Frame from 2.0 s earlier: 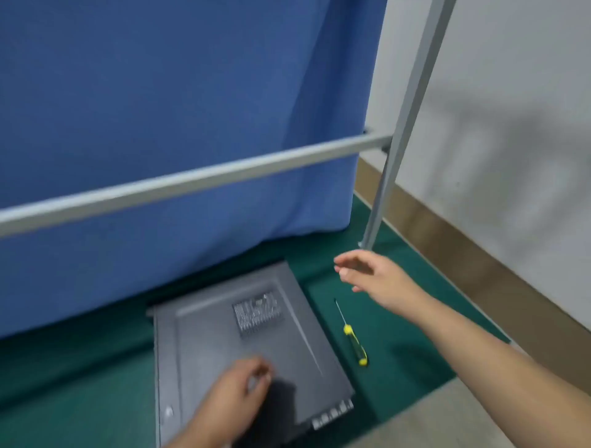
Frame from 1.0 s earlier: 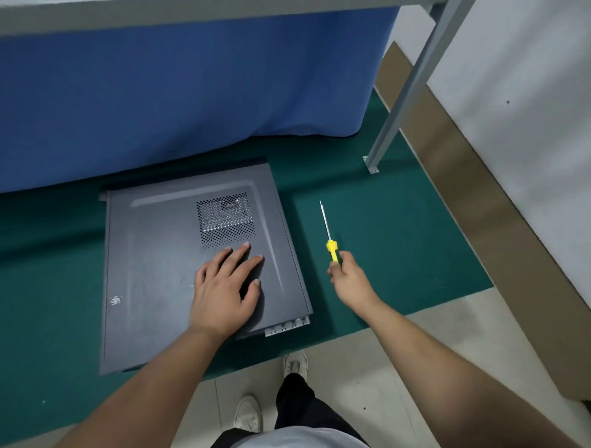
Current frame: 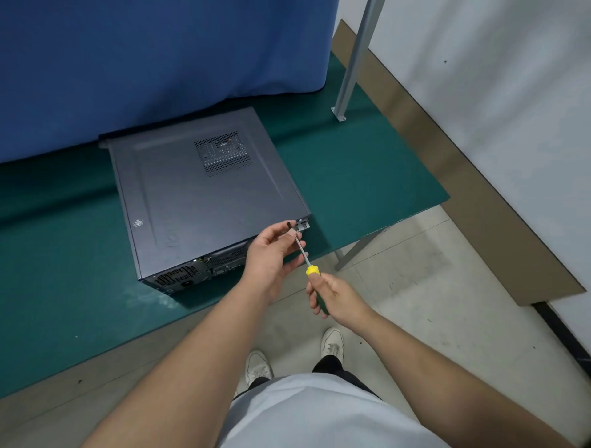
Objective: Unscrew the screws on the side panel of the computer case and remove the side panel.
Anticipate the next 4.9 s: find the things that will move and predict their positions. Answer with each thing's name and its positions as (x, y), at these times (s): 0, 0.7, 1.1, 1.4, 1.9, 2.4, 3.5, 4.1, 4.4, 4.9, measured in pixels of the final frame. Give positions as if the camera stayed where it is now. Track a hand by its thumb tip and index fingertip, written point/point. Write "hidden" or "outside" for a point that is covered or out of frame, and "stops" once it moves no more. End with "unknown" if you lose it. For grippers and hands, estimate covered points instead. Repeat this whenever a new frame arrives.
yellow and green screwdriver: (313, 272) (328, 270) stops
left hand: (293, 235)/(294, 227) (305, 235)/(304, 230) (304, 230)/(304, 228) (303, 230)/(304, 229) (321, 244)/(312, 246) (323, 242)/(318, 247) (318, 250)/(319, 250) (305, 231)/(307, 233) (304, 222)/(305, 226) (303, 224)/(310, 225)
right hand: (310, 273)/(310, 293) (326, 277)/(325, 288) (324, 275)/(323, 285) (322, 272)/(324, 282) (314, 275)/(324, 280) (315, 277)/(324, 280) (326, 274)/(320, 286) (324, 271)/(320, 282) (326, 270)/(316, 281) (322, 277)/(328, 282)

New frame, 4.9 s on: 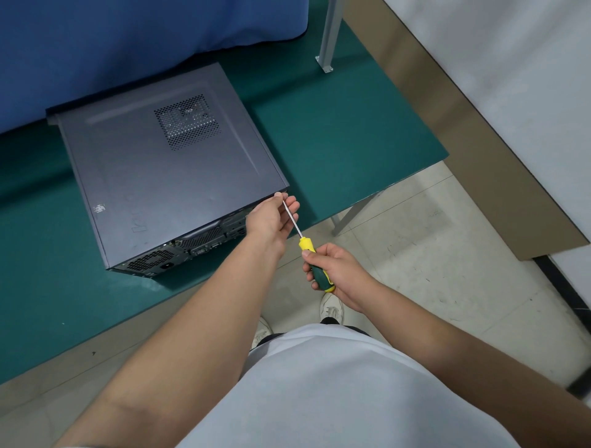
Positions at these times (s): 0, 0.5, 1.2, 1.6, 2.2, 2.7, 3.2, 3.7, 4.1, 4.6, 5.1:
yellow and green screwdriver: (307, 246) (296, 222) (272, 127) (307, 92) (294, 58) (295, 58) (297, 103) (225, 229) (210, 302) (205, 293) (200, 296)
small silver screw: (281, 196) (253, 210) (253, 149) hidden hidden hidden (293, 68) stops
left hand: (280, 197)/(288, 198) (253, 215)/(252, 218) (249, 144)/(245, 141) (242, 93)/(241, 86) (236, 93)/(237, 91) (235, 94)/(235, 92) (231, 85)/(233, 82) (182, 176)/(195, 172) (175, 261)/(182, 256) (175, 255)/(175, 249) (172, 255)/(175, 250)
right hand: (302, 254)/(309, 259) (273, 222)/(272, 237) (251, 139)/(256, 140) (296, 101)/(296, 103) (299, 69)/(297, 68) (298, 67)/(297, 67) (290, 110)/(293, 114) (220, 238)/(219, 241) (205, 310)/(206, 309) (200, 301)/(200, 303) (194, 303)/(196, 305)

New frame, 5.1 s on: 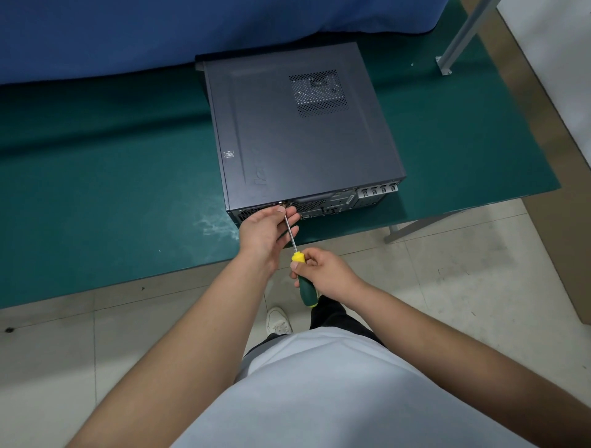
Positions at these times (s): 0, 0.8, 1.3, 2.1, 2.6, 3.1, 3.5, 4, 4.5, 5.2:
yellow and green screwdriver: (298, 259) (291, 259) (288, 261) (293, 262) (290, 263) (293, 261) (299, 260) (297, 261) (297, 262) (347, 143)
small silver screw: (282, 203) (282, 203) (282, 203) (282, 203) (282, 203) (283, 204) (283, 204) (283, 204) (282, 204) (322, 157)
left hand: (282, 213)/(285, 209) (298, 231)/(284, 229) (285, 234)/(290, 225) (292, 233)/(291, 229) (288, 239)/(292, 234) (285, 207)/(289, 208) (286, 204)/(289, 209) (286, 203)/(288, 210) (282, 202)/(284, 206) (322, 162)/(317, 162)
right hand: (292, 263)/(294, 266) (277, 258)/(301, 259) (287, 266)/(278, 273) (288, 272)/(280, 276) (288, 269)/(276, 278) (286, 267)/(286, 273) (291, 265)/(295, 269) (289, 269)/(296, 271) (291, 268)/(298, 268) (321, 151)/(325, 157)

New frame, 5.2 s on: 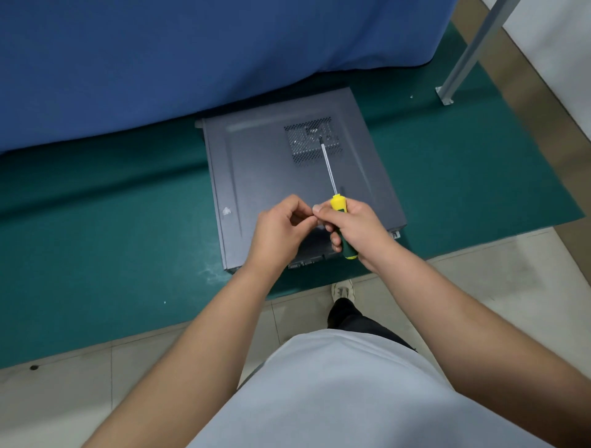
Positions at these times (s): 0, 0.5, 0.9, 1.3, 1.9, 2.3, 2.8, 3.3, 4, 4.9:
yellow and green screwdriver: (339, 203) (393, 132) (441, 98) (425, 85) (426, 91) (362, 117) (355, 120) stops
small silver screw: (315, 214) (371, 146) (387, 127) (399, 112) (412, 96) stops
left hand: (316, 218)/(310, 220) (365, 151)/(358, 144) (362, 107)/(357, 99) (358, 101)/(352, 104) (355, 100)/(350, 104) (353, 100)/(350, 104) (354, 101)/(351, 104) (358, 103)/(357, 97) (293, 264)/(276, 209) (290, 261)/(274, 206)
right hand: (314, 210)/(318, 215) (377, 142)/(381, 143) (432, 105)/(431, 107) (418, 91)/(418, 97) (413, 96)/(413, 101) (362, 122)/(365, 123) (351, 129)/(363, 125) (371, 129)/(375, 120) (339, 245)/(349, 182) (342, 248)/(349, 186)

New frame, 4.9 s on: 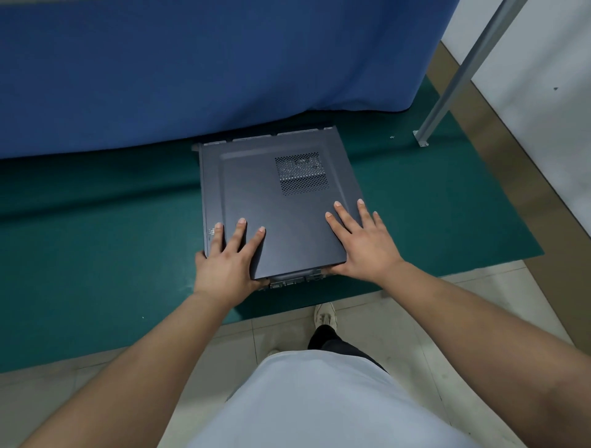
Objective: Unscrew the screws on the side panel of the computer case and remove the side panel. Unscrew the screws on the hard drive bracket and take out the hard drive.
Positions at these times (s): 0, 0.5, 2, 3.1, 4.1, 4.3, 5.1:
gray vented side panel: (279, 201) (284, 187) (508, 125) (429, 201) (424, 208) stops
left hand: (271, 279)/(259, 226) (269, 258)/(254, 202) (530, 86)/(517, 96) (398, 185)/(397, 182) (394, 230)/(406, 211) (393, 231)/(404, 212) (280, 190)/(291, 160)
right hand: (321, 269)/(331, 212) (358, 180)/(367, 163) (582, 94)/(558, 108) (490, 210)/(491, 209) (440, 222)/(438, 197) (432, 232)/(429, 203) (338, 178)/(343, 163)

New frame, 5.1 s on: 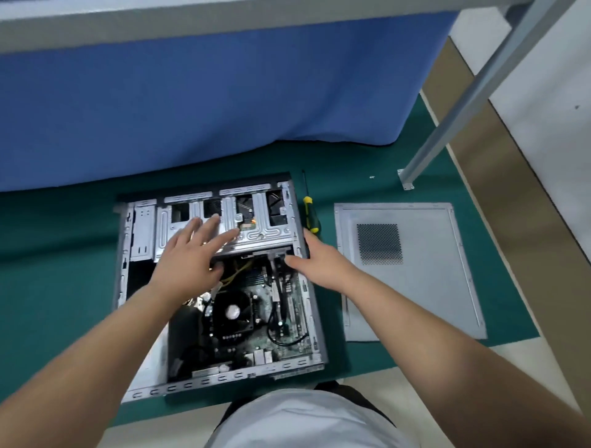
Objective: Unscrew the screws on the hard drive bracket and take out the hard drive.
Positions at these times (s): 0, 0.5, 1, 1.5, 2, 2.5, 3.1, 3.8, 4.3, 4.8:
yellow and green screwdriver: (308, 203) (308, 203) (308, 203) (308, 203) (306, 201) (302, 185) (261, 225) (254, 196) (251, 198) (222, 203)
desktop computer case: (218, 285) (219, 286) (207, 300) (202, 296) stops
left hand: (218, 265)/(233, 228) (187, 254)/(234, 221) (186, 268)/(228, 233) (223, 223)/(220, 196) (223, 224)/(217, 196) (223, 226)/(220, 195) (214, 252)/(220, 245) (198, 248)/(201, 222) stops
right hand: (287, 256)/(300, 227) (302, 264)/(308, 231) (296, 278)/(296, 256) (309, 235)/(313, 226) (319, 230)/(308, 215) (317, 211)/(308, 203) (276, 205)/(282, 204) (250, 184)/(261, 164) (246, 184)/(256, 166) (211, 204)/(207, 182)

